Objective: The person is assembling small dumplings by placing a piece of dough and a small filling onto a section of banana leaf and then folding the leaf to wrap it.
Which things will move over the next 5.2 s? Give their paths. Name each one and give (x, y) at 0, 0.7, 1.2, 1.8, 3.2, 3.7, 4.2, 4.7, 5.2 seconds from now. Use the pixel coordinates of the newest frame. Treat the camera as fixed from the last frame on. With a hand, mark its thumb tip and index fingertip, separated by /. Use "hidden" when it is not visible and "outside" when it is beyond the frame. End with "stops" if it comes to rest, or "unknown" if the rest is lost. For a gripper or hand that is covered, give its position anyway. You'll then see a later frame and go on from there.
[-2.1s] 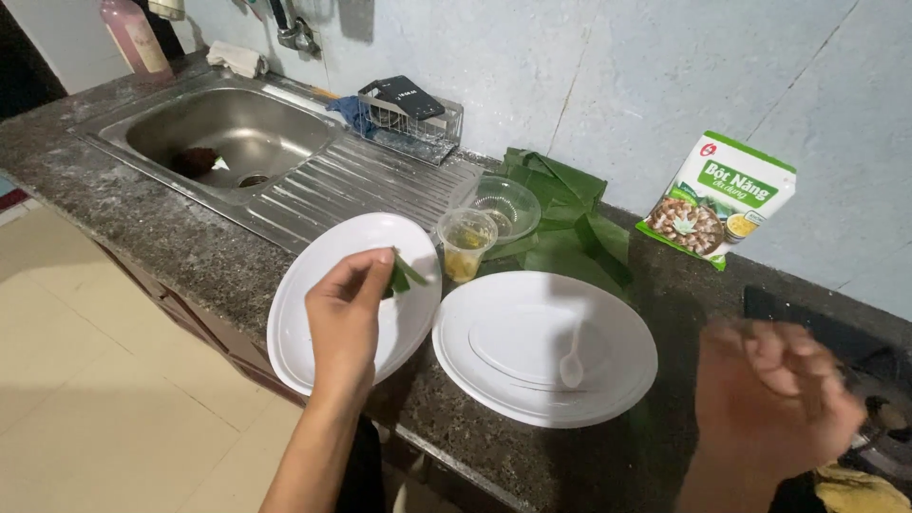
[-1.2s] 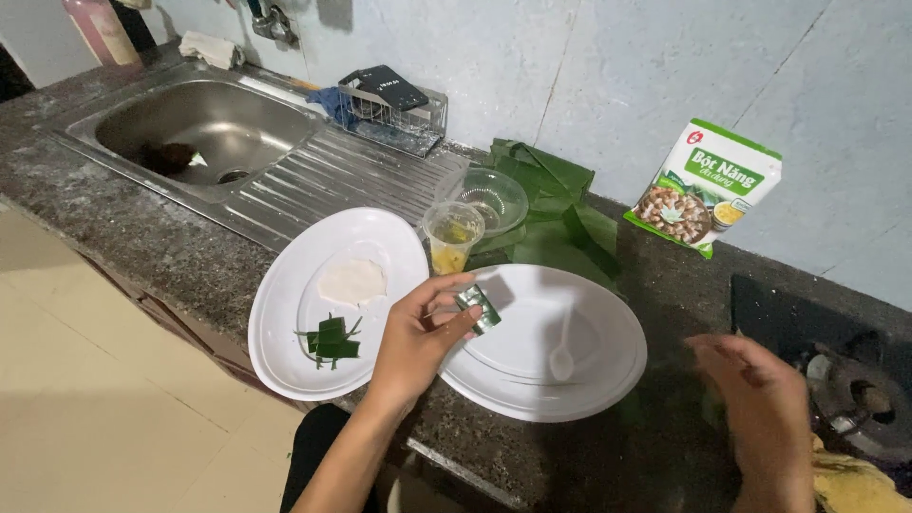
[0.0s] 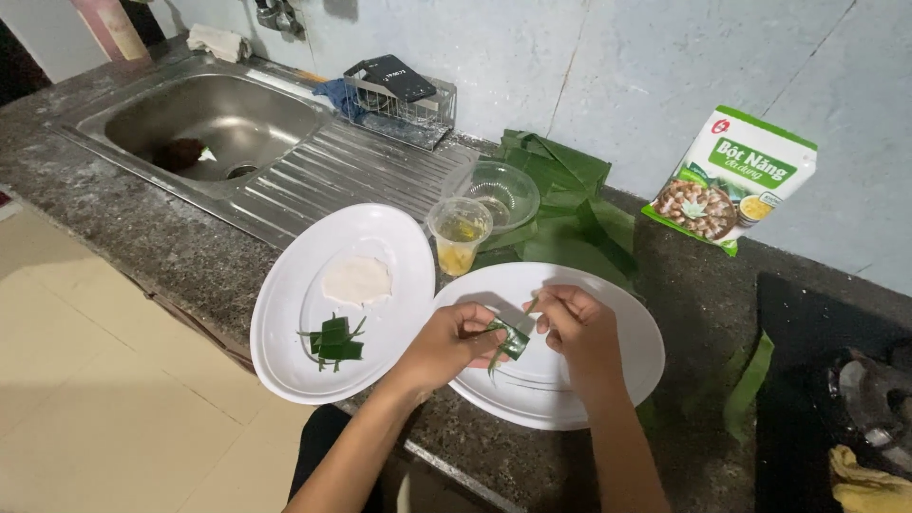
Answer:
left hand: (510, 337)/(505, 333) (509, 323)/(504, 310) (485, 331)/(481, 329) (511, 323)/(509, 320) (509, 317)/(506, 322) (513, 323)/(510, 326) (508, 338)/(507, 334) stops
right hand: (540, 296)/(533, 292) (523, 316)/(527, 323) (520, 327)/(526, 328) (517, 331)/(520, 330) (515, 335)/(508, 334) (513, 336)/(516, 328) (517, 338)/(516, 331) (510, 337)/(510, 329) (513, 322)/(513, 314)

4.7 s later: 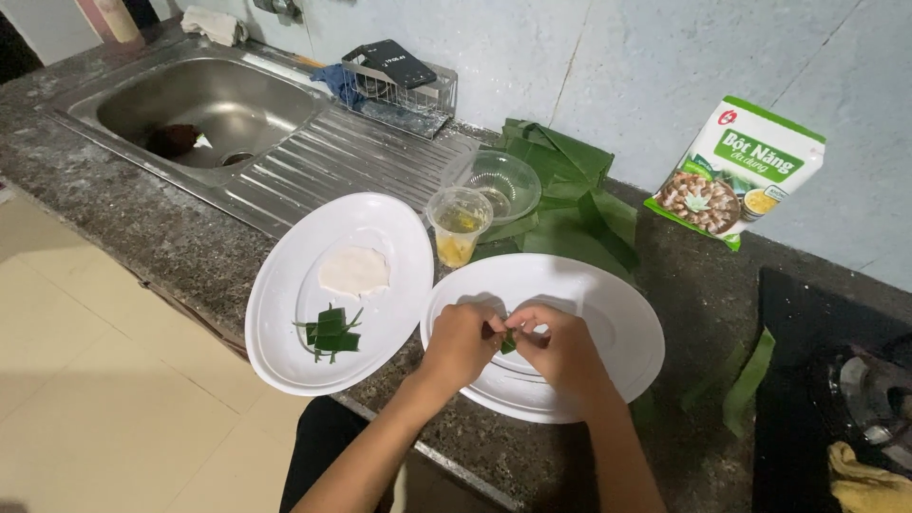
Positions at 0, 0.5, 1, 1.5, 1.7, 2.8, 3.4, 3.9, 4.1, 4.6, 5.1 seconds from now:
small banana-leaf-wrapped dumpling: (507, 339) (510, 336) (503, 323) (501, 299) (501, 297) (511, 296) (507, 305) stops
left hand: (502, 334)/(507, 328) (505, 336)/(504, 330) (482, 329)/(482, 327) (475, 294)/(481, 302) (473, 294)/(480, 299) (507, 300)/(485, 291) (504, 306)/(481, 293) (497, 310)/(479, 292) (492, 308)/(482, 290) (489, 306)/(481, 289) (502, 312)/(483, 292)
right hand: (510, 332)/(509, 323) (513, 316)/(513, 307) (522, 316)/(523, 312) (531, 306)/(525, 300) (534, 310)/(511, 307) (511, 310)/(512, 315) (518, 312)/(511, 315) (521, 312)/(515, 319) (525, 316)/(516, 322) (523, 316)/(515, 315) (514, 317)/(511, 322)

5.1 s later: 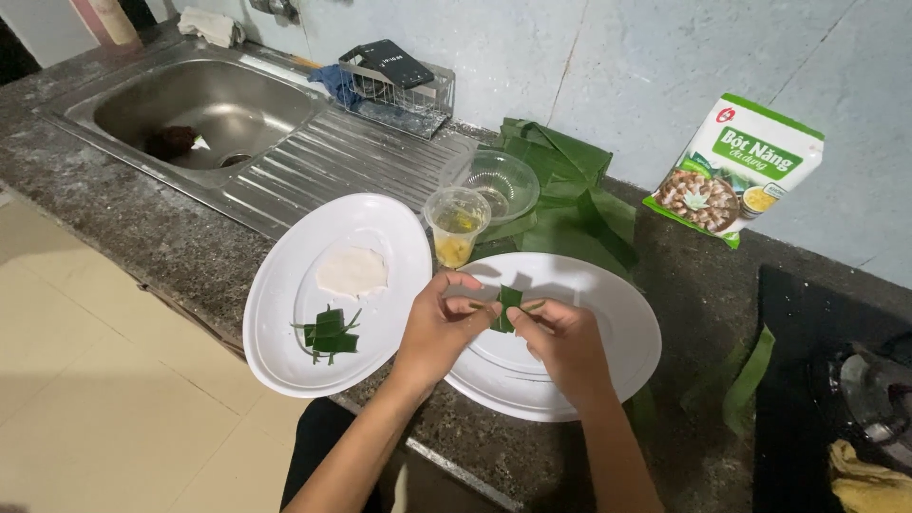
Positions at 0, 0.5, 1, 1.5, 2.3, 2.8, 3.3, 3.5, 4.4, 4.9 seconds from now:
small banana-leaf-wrapped dumpling: (507, 308) (502, 305) (499, 300) (468, 288) (312, 325) (313, 331) (319, 332) (322, 330) (320, 326) (315, 322)
left hand: (500, 311)/(481, 291) (502, 308)/(478, 291) (500, 302)/(471, 289) (462, 294)/(442, 276) (289, 322)/(296, 322) (296, 357)/(315, 335) (298, 367)/(319, 327) (316, 366)/(322, 329) (323, 363)/(326, 324) (467, 403)/(493, 379)
right hand: (512, 316)/(509, 321) (509, 312)/(509, 316) (507, 318)/(510, 312) (507, 316)/(505, 309) (508, 318)/(507, 311) (507, 318)/(507, 311) (511, 320)/(502, 313) (512, 319)/(505, 312) (566, 294)/(556, 290) (640, 293)/(642, 284)

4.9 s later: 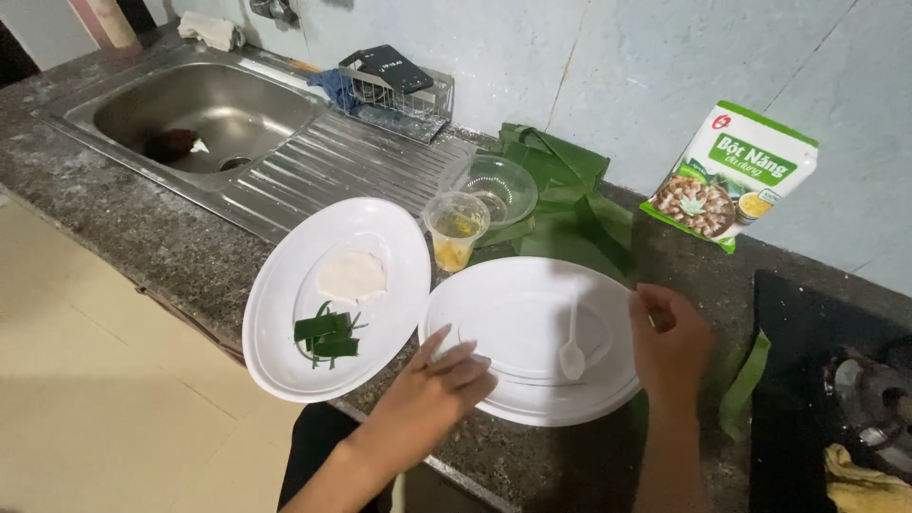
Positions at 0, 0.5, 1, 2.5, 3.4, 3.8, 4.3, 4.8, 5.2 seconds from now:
white oval plate: (536, 341) (535, 390) (540, 377) (542, 387) stops
large banana leaf piece: (569, 235) (569, 235) (560, 230) (439, 322) (398, 424) (388, 432) (374, 434) (378, 452) (369, 470)
left hand: (464, 408)/(490, 384) (421, 425)/(470, 425) (445, 420)/(481, 412) (396, 270)/(391, 260) (413, 307)/(413, 330) (410, 306)/(402, 333) (415, 297)/(390, 331) (421, 296)/(420, 335) (424, 299)/(433, 327)
right hand: (636, 298)/(637, 289) (650, 299)/(652, 292) (593, 252)/(592, 252) (666, 282)/(656, 259) (457, 320)/(453, 299) (462, 307)/(453, 286) (451, 307)/(440, 285) (453, 301)/(441, 299) (463, 296)/(453, 289)

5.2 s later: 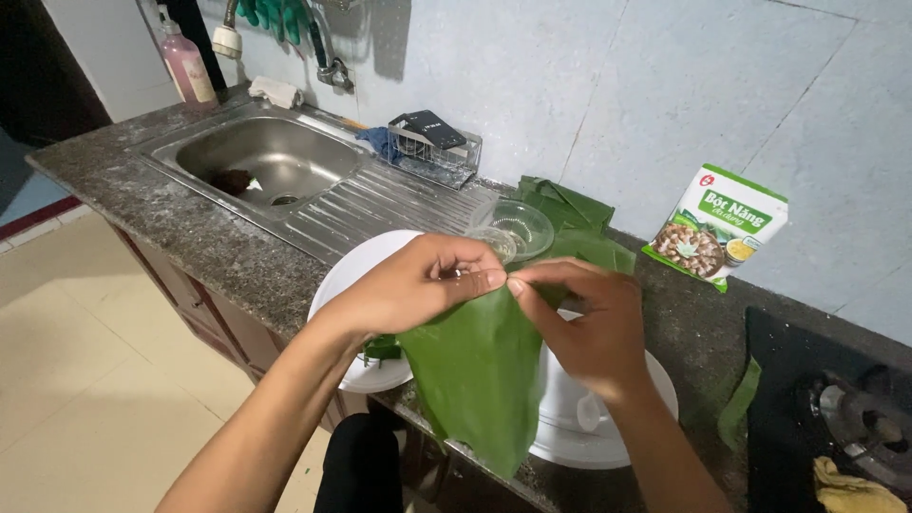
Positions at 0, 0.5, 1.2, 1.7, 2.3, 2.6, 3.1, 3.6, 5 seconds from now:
large banana leaf piece: (477, 368) (498, 349) (501, 344) (467, 334) (452, 296) (534, 348) (719, 387) (716, 378) (716, 378)
rectangular banana leaf strip: hidden hidden hidden (541, 318) (644, 307) (645, 313) (645, 323) (646, 332) (518, 314)
left hand: (499, 277)/(503, 298) (503, 287)/(506, 294) (503, 288)/(508, 292) (471, 269)/(484, 277) (413, 223)/(421, 232) (518, 261)/(525, 262) (481, 307)/(489, 289) (595, 348)/(594, 303) (509, 323)/(513, 319)
right hand: (520, 282)/(512, 278) (519, 292)/(517, 284) (530, 274)/(517, 262) (566, 256)/(560, 255) (702, 321)/(699, 345) (561, 345)/(557, 351) (758, 355)/(761, 361) (663, 271)/(657, 275) (535, 333)/(537, 319)

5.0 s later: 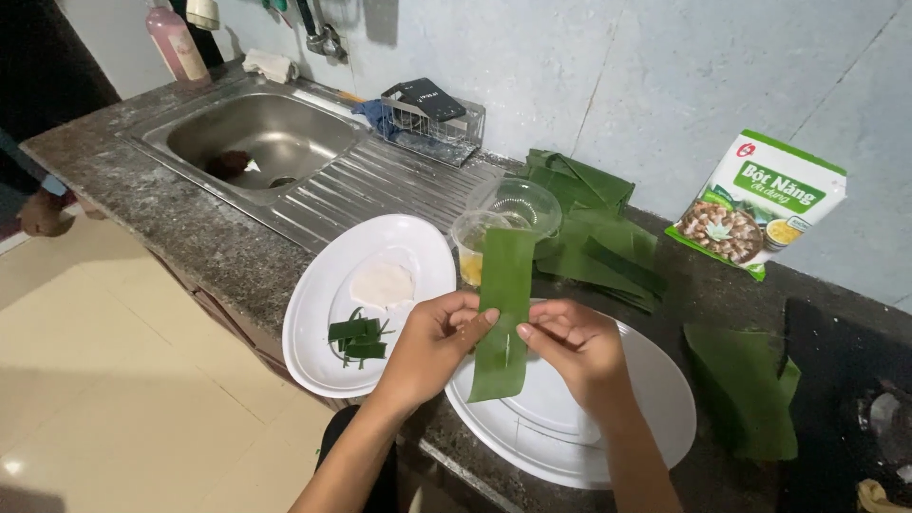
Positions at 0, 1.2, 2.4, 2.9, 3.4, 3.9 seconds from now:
rectangular banana leaf strip: (503, 313) (515, 352) stops
left hand: (491, 324)/(498, 320) (505, 332)/(510, 312) (522, 354)/(513, 309) (526, 355)/(515, 308) (521, 359)/(508, 302) (522, 362)/(515, 300)
right hand: (523, 336)/(526, 318) (547, 335)/(532, 331) (538, 326)/(533, 311) stops

